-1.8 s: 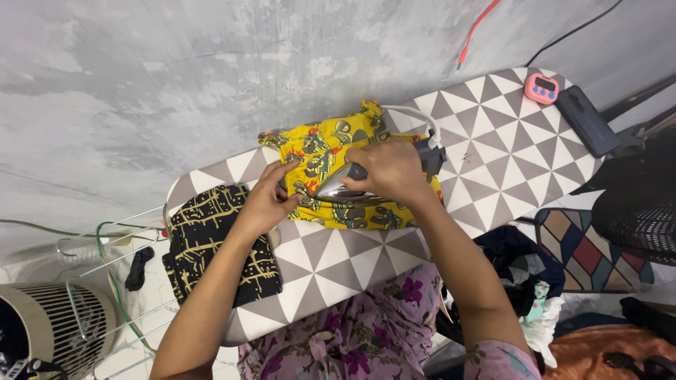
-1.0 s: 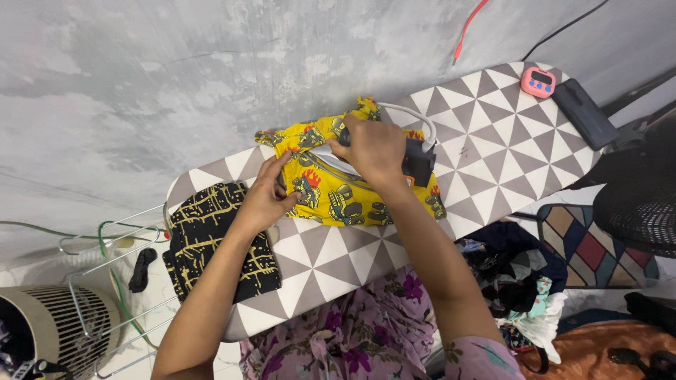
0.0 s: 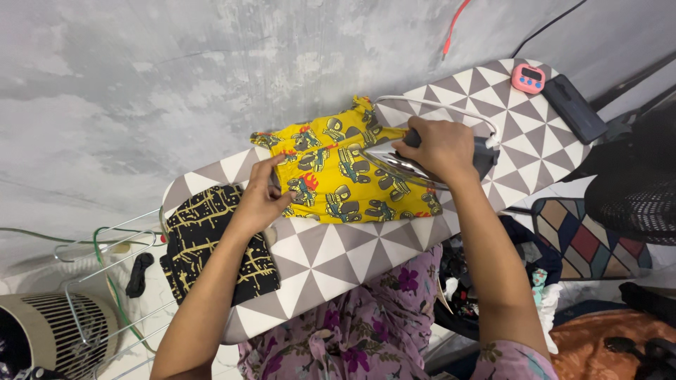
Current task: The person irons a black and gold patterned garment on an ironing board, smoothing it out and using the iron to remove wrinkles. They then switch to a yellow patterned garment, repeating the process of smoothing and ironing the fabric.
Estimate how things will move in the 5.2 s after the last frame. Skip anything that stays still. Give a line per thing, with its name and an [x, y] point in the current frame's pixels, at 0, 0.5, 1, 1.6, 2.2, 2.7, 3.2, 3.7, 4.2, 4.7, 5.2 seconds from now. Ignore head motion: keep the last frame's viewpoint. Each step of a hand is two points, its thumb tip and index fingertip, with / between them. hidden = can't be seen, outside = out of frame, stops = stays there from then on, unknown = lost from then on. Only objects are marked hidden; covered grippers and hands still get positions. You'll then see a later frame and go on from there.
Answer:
grey and chrome clothes iron: [431, 161] [412, 179] [397, 178] [441, 183] [445, 192] [427, 192] [402, 195] [427, 203] [458, 198] [499, 182] [508, 171]
yellow truck-print shorts: [344, 169] [341, 170] [339, 170] [343, 172] [344, 175] [343, 173] [339, 167] [337, 172] [341, 170] [345, 174] [367, 164]
left hand: [293, 194]/[283, 156] [300, 211]/[299, 181] [300, 217]/[302, 180] [299, 217]/[300, 180] [299, 217]/[300, 180] [298, 215]/[299, 179] [297, 213]/[299, 176] [286, 208]/[285, 172] [288, 207]/[285, 170] [392, 225]/[394, 219] [398, 245]/[411, 235]
right hand: [395, 146]/[412, 135] [378, 174]/[390, 154] [357, 173]/[376, 156] [406, 176]/[418, 152] [410, 184]/[423, 167] [390, 186]/[409, 172] [362, 196]/[379, 181] [391, 214]/[407, 196] [423, 198]/[444, 187] [487, 158]/[509, 160] [494, 149]/[519, 151]

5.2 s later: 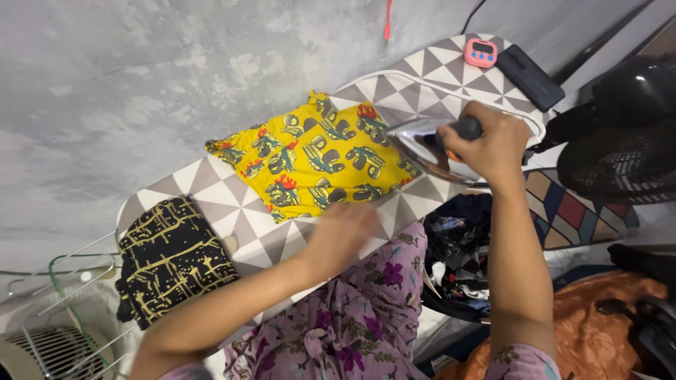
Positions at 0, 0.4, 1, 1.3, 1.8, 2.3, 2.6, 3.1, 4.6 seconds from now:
grey and chrome clothes iron: [456, 149] [405, 187] [376, 201] [354, 208] [376, 200] [421, 179] [433, 172] [436, 168] [412, 173]
yellow truck-print shorts: [317, 160] [306, 161] [306, 165] [299, 165] [297, 169] [303, 168] [303, 169] [305, 162] [301, 160]
left hand: [360, 238]/[370, 227] [271, 234]/[281, 214] [271, 255]/[279, 240] [269, 256]/[277, 240] [260, 259]/[268, 245] [262, 251]/[268, 240] [309, 198]/[305, 178] [316, 179]/[311, 162] [284, 236]/[280, 216]
right hand: [440, 128]/[464, 127] [364, 190]/[381, 170] [338, 208]/[354, 191] [312, 217]/[328, 201] [344, 215]/[356, 198] [388, 177]/[404, 163] [409, 168]/[429, 154] [407, 162]/[426, 149] [378, 166]/[395, 149]

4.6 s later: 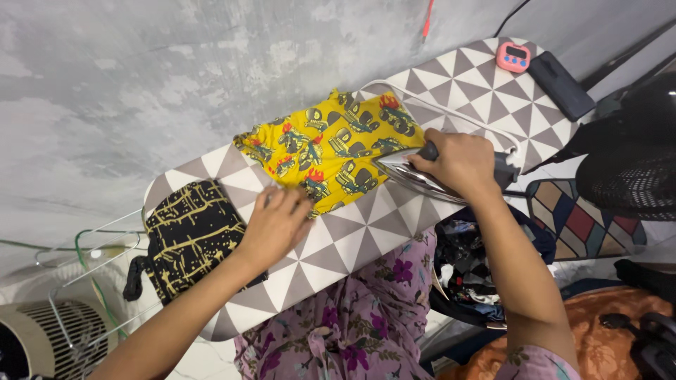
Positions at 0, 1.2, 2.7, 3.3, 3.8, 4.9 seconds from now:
grey and chrome clothes iron: [444, 170] [434, 186] [440, 156] [478, 150] [436, 175] [435, 174]
yellow truck-print shorts: [333, 148] [335, 150] [331, 148] [339, 149] [346, 176] [345, 174]
left hand: [310, 224]/[308, 203] [296, 233]/[306, 219] [298, 225]/[305, 214] [388, 202]/[388, 195] [318, 259]/[321, 241] [315, 251]/[308, 220]
right hand: [409, 160]/[428, 145] [402, 178]/[423, 164] [403, 140]/[426, 124] [454, 120]/[482, 121] [403, 172]/[428, 157] [400, 163]/[420, 150]

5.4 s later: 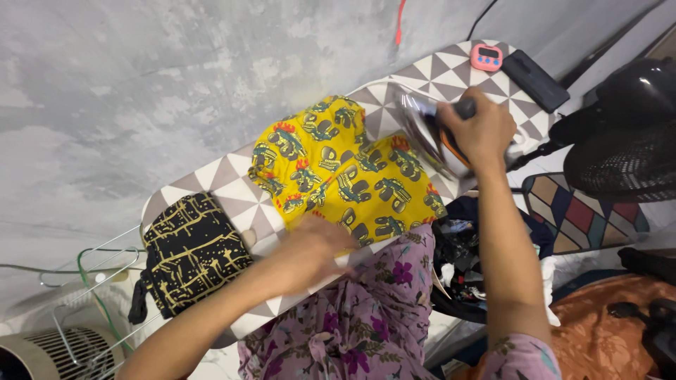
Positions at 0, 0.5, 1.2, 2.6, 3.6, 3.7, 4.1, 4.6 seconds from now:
grey and chrome clothes iron: [449, 132] [452, 99] [458, 96] stops
yellow truck-print shorts: [340, 172] [340, 172] [340, 168] [330, 190] [333, 192] [331, 191] [335, 204] [337, 212]
right hand: [442, 106]/[463, 110] [492, 83]/[480, 96] [466, 105]/[481, 101] [384, 157]/[393, 142] [410, 217]/[418, 211] [411, 226]/[418, 219] [406, 202]/[416, 197] [427, 195]/[438, 187]

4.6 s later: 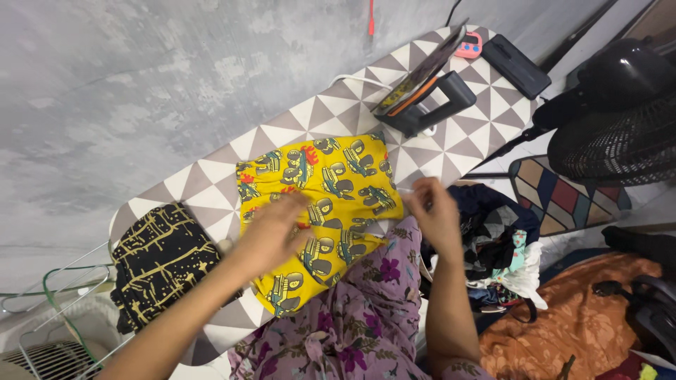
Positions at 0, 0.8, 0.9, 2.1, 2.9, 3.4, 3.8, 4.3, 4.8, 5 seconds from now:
grey and chrome clothes iron: [426, 92] [353, 118] [339, 130] [391, 132] [346, 135] [295, 151] [291, 150] [291, 147] [338, 132] [363, 129]
yellow truck-print shorts: [317, 216] [314, 218] [312, 219] [309, 216] [307, 220] [302, 221] [302, 220] stops
left hand: [308, 234]/[305, 200] [246, 168]/[235, 157] [244, 167]/[233, 155] [234, 166]/[219, 154] [232, 164]/[216, 151] [230, 165]/[211, 147] stops
right hand: [409, 193]/[420, 184] [345, 113]/[365, 103] [322, 128]/[340, 114] [364, 128]/[380, 110] [322, 135]/[344, 121] [275, 156]/[289, 134] [269, 157]/[283, 135] [267, 153]/[280, 128] [313, 129]/[331, 109] [335, 121]/[357, 108]

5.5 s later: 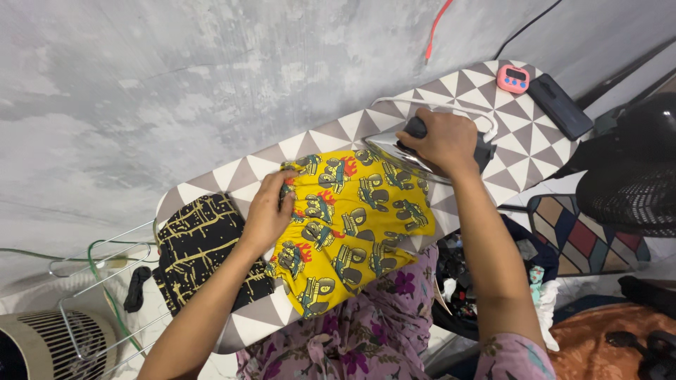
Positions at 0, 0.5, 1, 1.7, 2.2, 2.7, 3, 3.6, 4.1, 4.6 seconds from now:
grey and chrome clothes iron: [431, 148] [384, 187] [396, 175] [361, 180] [354, 180] [353, 181] [354, 171] [372, 171] [432, 153] [436, 173]
left hand: [293, 194]/[292, 171] [291, 198]/[289, 168] [287, 199]/[283, 165] [288, 199]/[283, 164] [287, 200]/[282, 164] [287, 200]/[282, 165] [287, 201]/[281, 166] [286, 199]/[280, 165] [287, 199]/[281, 165] [293, 217]/[289, 179]
right hand: [398, 138]/[422, 128] [351, 191]/[372, 168] [364, 173]/[382, 156] [330, 182]/[344, 160] [321, 181]/[337, 160] [320, 186]/[333, 163] [317, 169]/[337, 152] [340, 174]/[356, 152] [400, 144]/[423, 133] [409, 170]/[427, 155]

